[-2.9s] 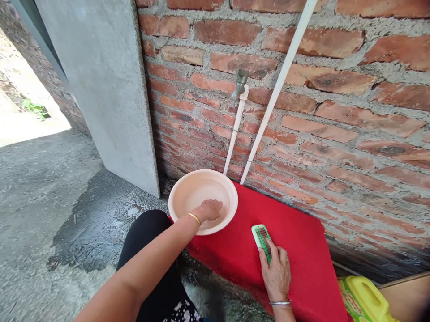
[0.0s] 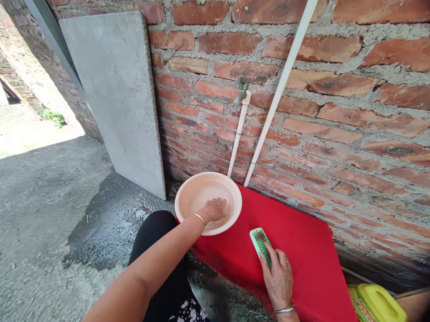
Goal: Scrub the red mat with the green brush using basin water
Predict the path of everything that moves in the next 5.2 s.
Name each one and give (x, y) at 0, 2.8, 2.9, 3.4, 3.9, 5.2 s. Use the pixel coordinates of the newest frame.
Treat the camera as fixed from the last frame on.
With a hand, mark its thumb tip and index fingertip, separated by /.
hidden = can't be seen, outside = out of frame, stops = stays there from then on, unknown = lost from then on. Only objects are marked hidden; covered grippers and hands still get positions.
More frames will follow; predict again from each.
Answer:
green scrub brush: (261, 245) (255, 228) (268, 227) (249, 225) (290, 235) (332, 277)
left hand: (224, 215)/(223, 205) (209, 214)/(212, 203) stops
right hand: (260, 255)/(264, 243) (254, 236)/(253, 224) (268, 234)/(268, 223) (250, 232)/(250, 221) (288, 237)/(292, 232) (326, 277)/(336, 273)

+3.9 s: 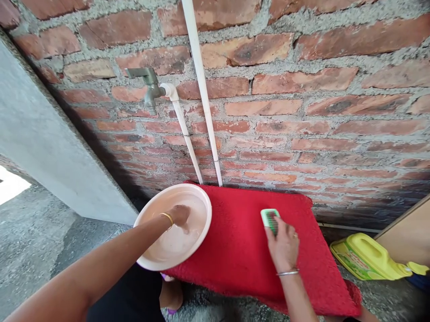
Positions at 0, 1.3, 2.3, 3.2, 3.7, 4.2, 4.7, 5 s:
green scrub brush: (271, 224) (317, 254) (230, 214) (222, 243) (223, 259) (251, 260) (302, 265) (269, 266)
right hand: (269, 227)/(274, 219) (311, 258)/(320, 248) (233, 219)/(230, 210) (222, 252)/(223, 238) (224, 270)/(227, 253) (250, 274)/(255, 254) (295, 271)/(307, 258) (267, 278)/(273, 260)

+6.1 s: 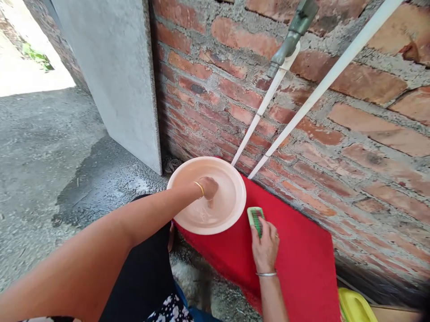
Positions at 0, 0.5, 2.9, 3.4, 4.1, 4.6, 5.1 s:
green scrub brush: (257, 222) (288, 227) (276, 248) (243, 216) (249, 207) (256, 235) (298, 267)
right hand: (256, 227)/(260, 219) (284, 228)/(291, 224) (268, 257)/(277, 244) (242, 222)/(243, 213) (248, 212)/(250, 204) (257, 242)/(261, 232) (292, 267)/(298, 260)

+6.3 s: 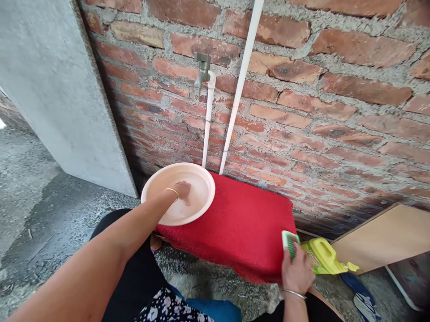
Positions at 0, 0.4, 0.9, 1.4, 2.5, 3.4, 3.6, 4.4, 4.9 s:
green scrub brush: (291, 246) (229, 232) (240, 226) (250, 219) (233, 192) (235, 202) (274, 214) (271, 220) (225, 216)
right hand: (287, 247)/(294, 243) (231, 239)/(232, 228) (236, 234)/(241, 224) (246, 219)/(251, 214) (232, 194)/(234, 188) (235, 206)/(237, 200) (270, 214)/(278, 211) (267, 221)/(274, 217) (226, 222)/(228, 214)

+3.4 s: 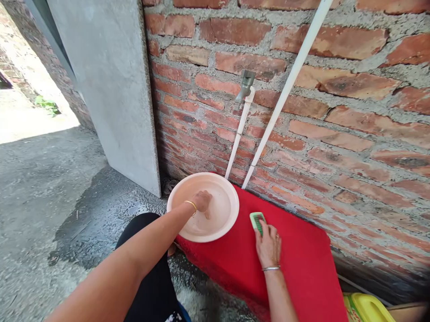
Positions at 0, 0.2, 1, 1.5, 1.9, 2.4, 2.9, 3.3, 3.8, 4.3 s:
green scrub brush: (259, 224) (307, 250) (303, 257) (247, 240) (286, 250) (281, 253) (249, 227) (260, 254) (281, 261) (254, 221)
right hand: (258, 229)/(261, 222) (302, 249)/(311, 246) (298, 258)/(306, 253) (248, 247)/(250, 237) (281, 249)/(289, 246) (276, 258)/(283, 249) (249, 233)/(251, 226) (256, 259)/(262, 248) (275, 265)/(283, 255) (254, 225)/(257, 218)

